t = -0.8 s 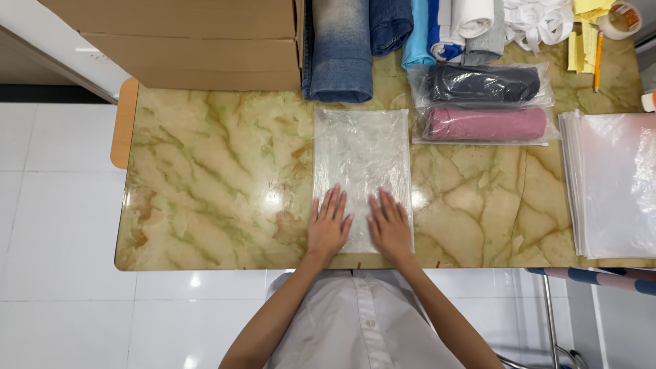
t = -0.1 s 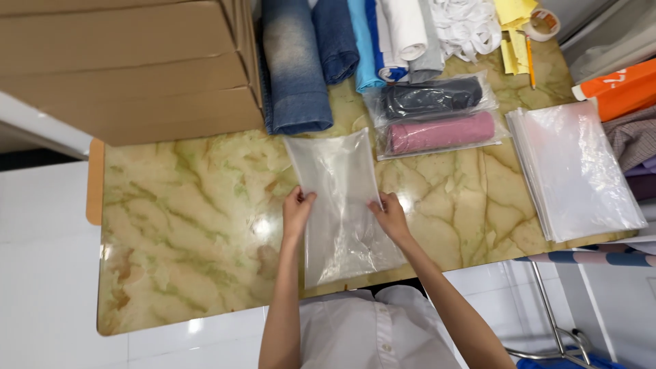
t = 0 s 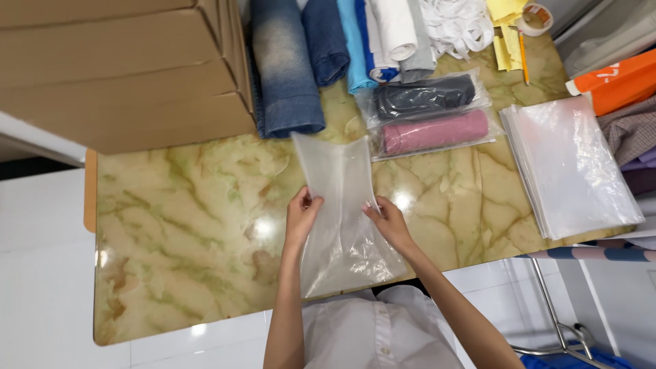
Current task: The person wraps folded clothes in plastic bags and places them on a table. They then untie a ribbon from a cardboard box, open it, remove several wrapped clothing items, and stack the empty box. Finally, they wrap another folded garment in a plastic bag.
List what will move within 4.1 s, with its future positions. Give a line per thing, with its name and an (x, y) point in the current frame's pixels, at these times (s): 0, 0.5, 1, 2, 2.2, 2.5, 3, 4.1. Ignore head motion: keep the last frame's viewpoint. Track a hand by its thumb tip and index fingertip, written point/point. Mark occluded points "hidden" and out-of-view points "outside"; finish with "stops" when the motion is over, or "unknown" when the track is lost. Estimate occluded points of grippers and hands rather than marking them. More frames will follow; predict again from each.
clear empty plastic bag: (343, 215) (521, 148) (562, 174) (560, 163) stops
left hand: (319, 201)/(318, 200) (482, 144)/(479, 136) (521, 165)/(514, 167) (563, 175)/(561, 152) (551, 172)/(548, 152) (554, 173)/(539, 154) (554, 175)/(531, 158) (575, 209)/(551, 183)
right hand: (367, 209)/(369, 209) (562, 166)/(561, 161) (605, 174)/(604, 174) (585, 181)/(591, 164) (572, 186)/(572, 170) (576, 219)/(576, 198) (560, 207)/(560, 191) (577, 174)/(583, 161)

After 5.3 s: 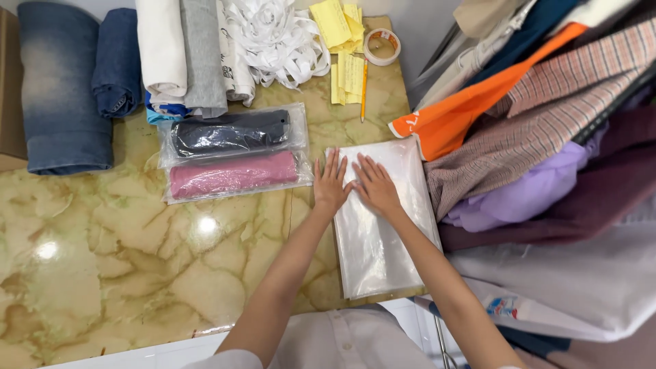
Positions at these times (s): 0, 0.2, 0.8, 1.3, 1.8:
bagged pink rolled garment: (235, 174) (235, 174) (235, 174) (239, 174) (227, 207)
bagged black rolled garment: (232, 133) (232, 133) (232, 133) (232, 133) (233, 159)
left hand: (357, 181)/(346, 158) (357, 179)/(344, 157) (325, 183)/(316, 159) (260, 192)/(252, 158) (225, 226)/(218, 189)
right hand: (352, 184)/(351, 163) (374, 162)/(384, 140) (377, 192)/(376, 173) (329, 211)/(327, 199) (256, 212)/(289, 211)

